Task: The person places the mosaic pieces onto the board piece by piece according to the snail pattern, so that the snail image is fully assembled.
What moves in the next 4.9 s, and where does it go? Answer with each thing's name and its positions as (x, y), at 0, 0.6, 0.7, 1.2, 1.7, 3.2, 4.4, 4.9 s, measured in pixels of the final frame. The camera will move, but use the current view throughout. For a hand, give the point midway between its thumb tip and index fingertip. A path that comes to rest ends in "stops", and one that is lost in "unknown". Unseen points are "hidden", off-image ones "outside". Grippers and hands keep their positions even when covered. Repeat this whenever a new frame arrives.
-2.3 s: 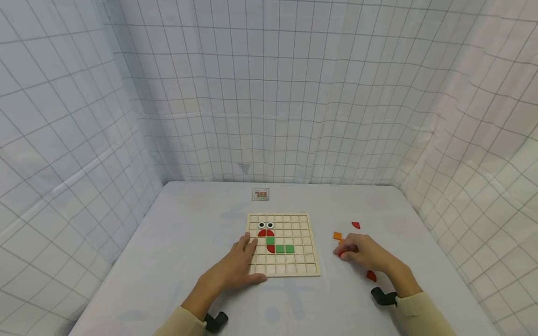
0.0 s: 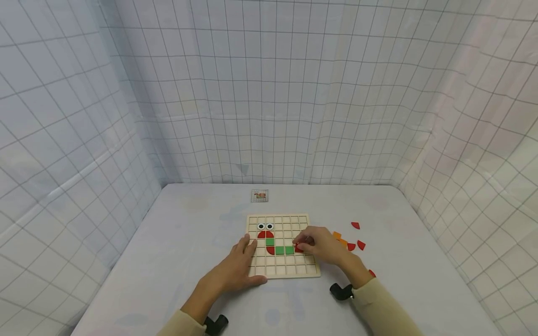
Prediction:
right hand: (287, 246) (287, 248) (288, 248) (288, 250) (291, 253) (340, 225) stops

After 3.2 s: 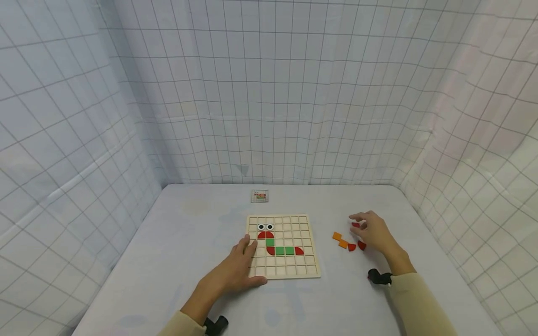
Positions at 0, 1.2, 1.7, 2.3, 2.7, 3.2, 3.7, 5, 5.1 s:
red quarter-circle tile: (356, 225) (354, 226) (351, 226) (344, 225) (332, 223) (313, 224) (294, 228) (280, 234) (280, 234)
right hand: (340, 225) (342, 228) (340, 226) (334, 224) (324, 223) (305, 223) (286, 227) (271, 231) (271, 231)

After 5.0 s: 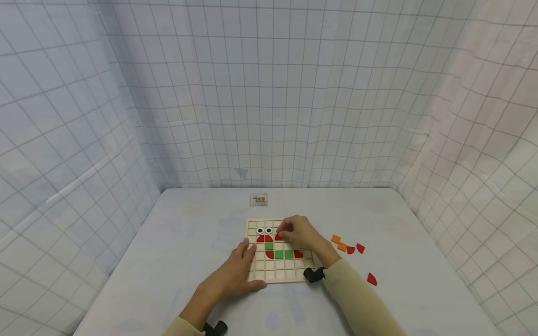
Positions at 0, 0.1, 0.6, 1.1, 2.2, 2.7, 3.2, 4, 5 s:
right hand: (270, 234) (269, 234) (269, 236) (269, 238) (294, 238) (317, 243) (333, 251) (340, 254) (340, 253)

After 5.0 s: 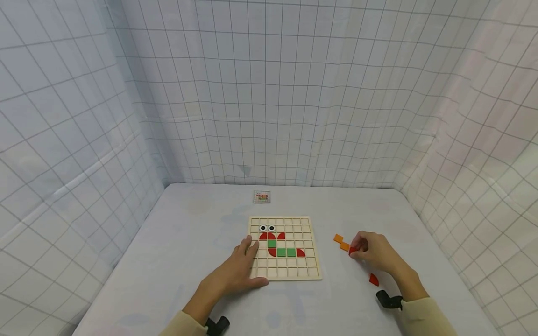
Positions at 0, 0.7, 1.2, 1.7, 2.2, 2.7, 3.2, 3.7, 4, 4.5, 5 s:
red quarter-circle tile: (352, 249) (348, 247) (342, 244) (335, 245) (321, 246) (303, 246) (288, 243) (284, 244) stops
right hand: (342, 253) (338, 247) (332, 245) (326, 247) (313, 249) (295, 248) (279, 246) (274, 247) stops

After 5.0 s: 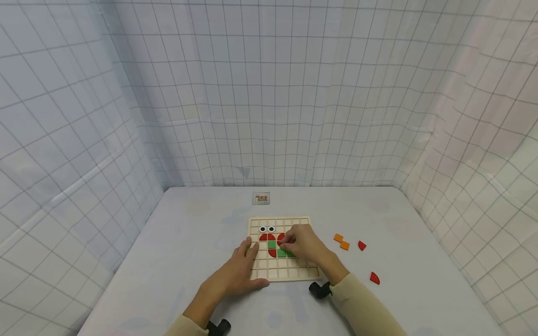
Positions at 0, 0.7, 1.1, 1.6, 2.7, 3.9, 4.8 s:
orange square tile: (338, 237) (338, 237) (338, 237) (338, 237) (338, 237) (336, 238) (317, 234)
right hand: (272, 247) (272, 245) (274, 243) (288, 238) (327, 236) (327, 240) (308, 235)

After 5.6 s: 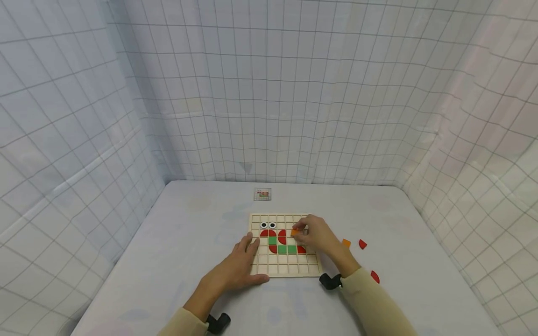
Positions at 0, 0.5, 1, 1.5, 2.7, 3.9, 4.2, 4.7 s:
right hand: (286, 234) (283, 236) (281, 235) (281, 235) (303, 236) (336, 245) stops

